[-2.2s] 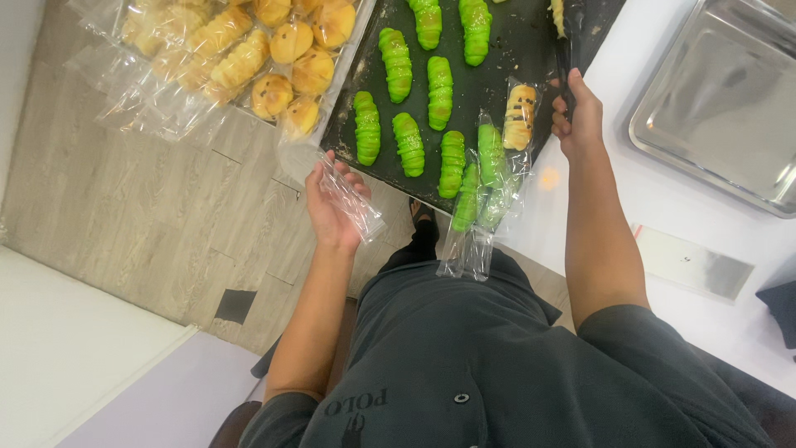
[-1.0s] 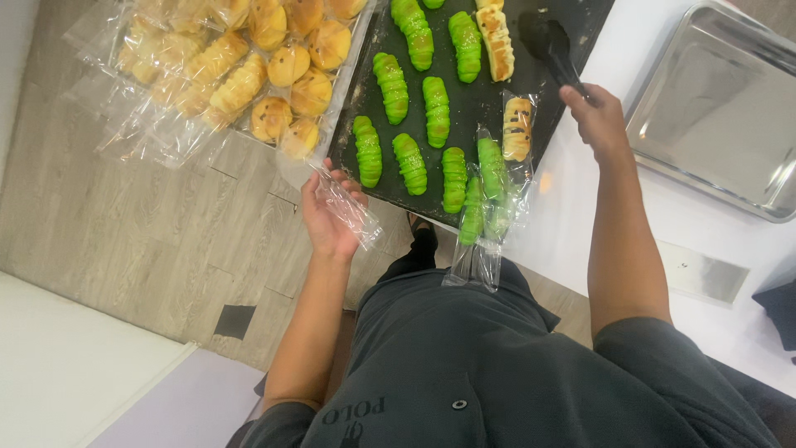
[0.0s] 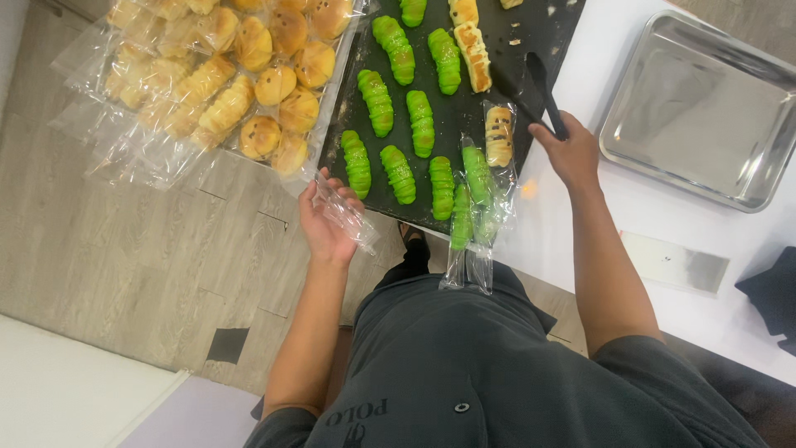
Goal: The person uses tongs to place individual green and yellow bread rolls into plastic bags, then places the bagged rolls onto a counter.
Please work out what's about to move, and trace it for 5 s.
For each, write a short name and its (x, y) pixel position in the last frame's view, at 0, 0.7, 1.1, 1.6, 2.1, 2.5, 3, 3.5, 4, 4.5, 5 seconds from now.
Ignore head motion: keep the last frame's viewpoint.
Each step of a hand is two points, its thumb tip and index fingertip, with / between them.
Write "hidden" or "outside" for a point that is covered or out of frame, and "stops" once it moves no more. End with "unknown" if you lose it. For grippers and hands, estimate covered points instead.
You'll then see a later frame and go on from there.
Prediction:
black tongs: (535, 97) (530, 58) (532, 76) (531, 199) (567, 302) (493, 336) (499, 295) (514, 306) (480, 295) (433, 297) (425, 306)
yellow chocolate chip bread roll: (474, 56) (507, 29) (507, 46) (438, 242) (330, 268) (330, 268) (330, 268) (340, 265) (349, 262) (363, 312) (364, 340)
clear plastic bag: (342, 214) (342, 217) (348, 192) (435, 131) (382, 265) (360, 294) (346, 257) (346, 291) (367, 252) (424, 316) (349, 300)
left hand: (316, 182)/(325, 171) (311, 190)/(320, 177) (322, 161)/(329, 151) (409, 92)/(413, 90) (365, 264)/(371, 260) (367, 300)/(367, 307) (346, 267)/(346, 264) (350, 268)/(339, 263) (369, 269)/(359, 259) (401, 299)/(403, 293) (362, 295)/(358, 283)
right hand: (535, 125)/(544, 124) (533, 84)/(527, 93) (542, 91)/(523, 104) (548, 231)/(533, 230) (595, 337)/(588, 320) (512, 356)/(508, 348) (509, 306)/(510, 301) (526, 314)/(526, 302) (491, 304)/(491, 309) (448, 308)/(444, 322) (444, 326)/(439, 324)

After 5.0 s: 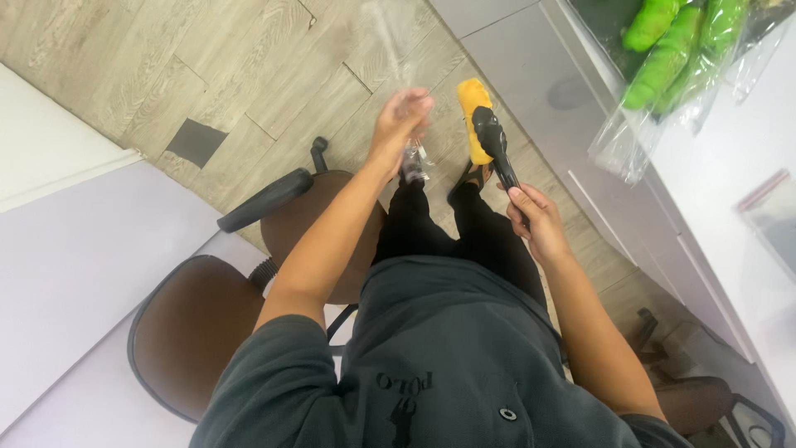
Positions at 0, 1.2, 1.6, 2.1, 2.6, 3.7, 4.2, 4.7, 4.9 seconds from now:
black tongs: (499, 156) (542, 196) (585, 244) (577, 233) (538, 158) (527, 142) (507, 172) (518, 161) (514, 167)
yellow chocolate chip bread roll: (476, 119) (591, 204) (667, 311) (643, 257) (584, 138) (549, 82) (525, 128) (558, 120) (561, 132)
clear plastic bag: (405, 106) (493, 152) (528, 189) (524, 177) (484, 136) (454, 116) (443, 61) (459, 35) (464, 46)
left hand: (432, 103)/(423, 92) (524, 141)/(500, 116) (561, 197)/(524, 162) (548, 168)/(516, 142) (509, 99)/(488, 81) (471, 84)/(462, 78) (458, 36)/(449, 36) (474, 61)/(463, 32) (472, 55)/(463, 25)
right hand: (513, 187)/(502, 186) (558, 239)/(548, 225) (600, 280)/(588, 267) (594, 266)/(582, 251) (549, 191)/(526, 193) (536, 172)/(518, 178) (521, 212)/(508, 209) (525, 204)/(515, 197) (523, 209)/(513, 202)

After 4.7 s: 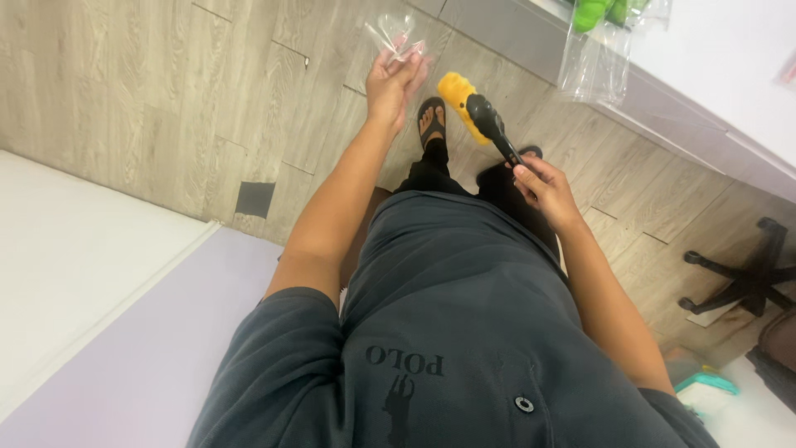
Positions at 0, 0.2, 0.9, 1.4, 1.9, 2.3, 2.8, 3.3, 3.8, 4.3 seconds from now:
black tongs: (496, 131) (495, 137) (518, 141) (510, 137) (507, 126) (501, 118) (500, 123) (509, 120) (580, 219) (652, 259)
yellow chocolate chip bread roll: (465, 106) (468, 114) (490, 117) (480, 113) (479, 101) (473, 88) (458, 66) (483, 62) (521, 130) (567, 44)
clear plastic bag: (398, 42) (409, 48) (438, 29) (449, 50) (463, 54) (476, 76) (458, 63) (500, 91) (546, 161) outside
left hand: (418, 59)/(403, 36) (417, 54)/(402, 29) (458, 53)/(449, 41) (448, 50)/(446, 42) (474, 65)/(456, 45) (479, 70)/(474, 61) (483, 81)/(474, 75) (521, 100)/(504, 100) (554, 149)/(554, 144) outside
right hand: (515, 169)/(507, 164) (516, 174)/(507, 169) (537, 177)/(526, 174) (530, 173)/(520, 171) (523, 163)/(514, 163) (516, 156)/(508, 159) (513, 155)/(507, 161) (518, 152)/(511, 153) (598, 247)/(582, 249) (664, 286)/(647, 290)

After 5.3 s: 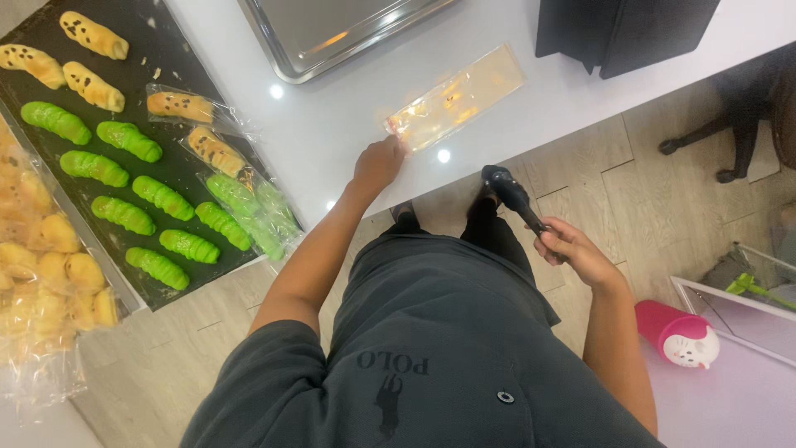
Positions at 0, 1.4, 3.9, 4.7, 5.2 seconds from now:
black tongs: (520, 205) (482, 155) (535, 152) (507, 237) (451, 325)
stack of clear plastic bags: (455, 98) (445, 113) (393, 106) (369, 104) (369, 104)
clear plastic bag: hidden hidden hidden (342, 230) (450, 370)
left hand: (404, 150)/(393, 155) (401, 173)/(394, 143) (357, 101)/(341, 90) (368, 250)/(355, 228) (432, 367)/(433, 357)
right hand: (540, 229)/(527, 225) (524, 155)/(503, 152) (575, 165)/(555, 153) (531, 261)/(517, 256) (483, 359)/(475, 339)

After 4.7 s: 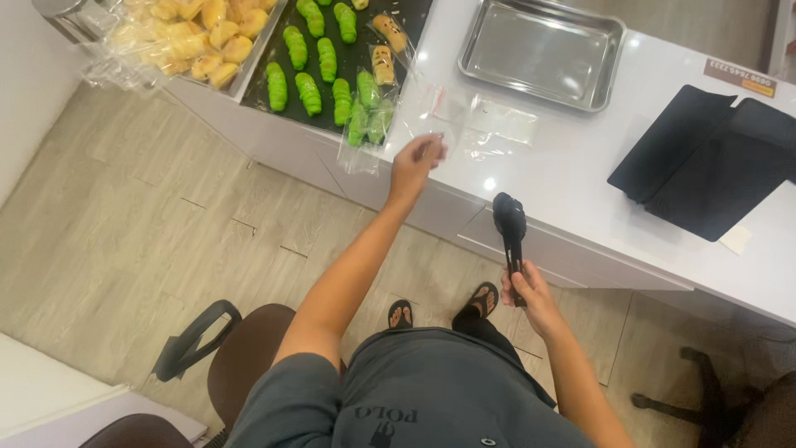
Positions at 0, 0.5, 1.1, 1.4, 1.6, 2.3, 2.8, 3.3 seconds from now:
black tongs: (511, 243) (430, 254) (429, 257) (425, 260) (450, 262) (572, 313) (592, 340) (568, 319)
clear plastic bag: (437, 118) (394, 291) (391, 290) (378, 322) (381, 294) (532, 304) (534, 330) (500, 301)
left hand: (438, 142)/(439, 131) (391, 268)/(390, 275) (376, 286)/(381, 271) (393, 273)/(401, 269) (396, 270)/(395, 263) (528, 309)/(527, 298) (542, 332)/(541, 321) (506, 302)/(507, 293)
right hand: (515, 269)/(504, 268) (425, 304)/(434, 283) (409, 299)/(423, 289) (405, 301)/(420, 285) (440, 308)/(451, 276) (589, 335)/(590, 340) (614, 359)/(614, 354) (591, 338)/(591, 335)

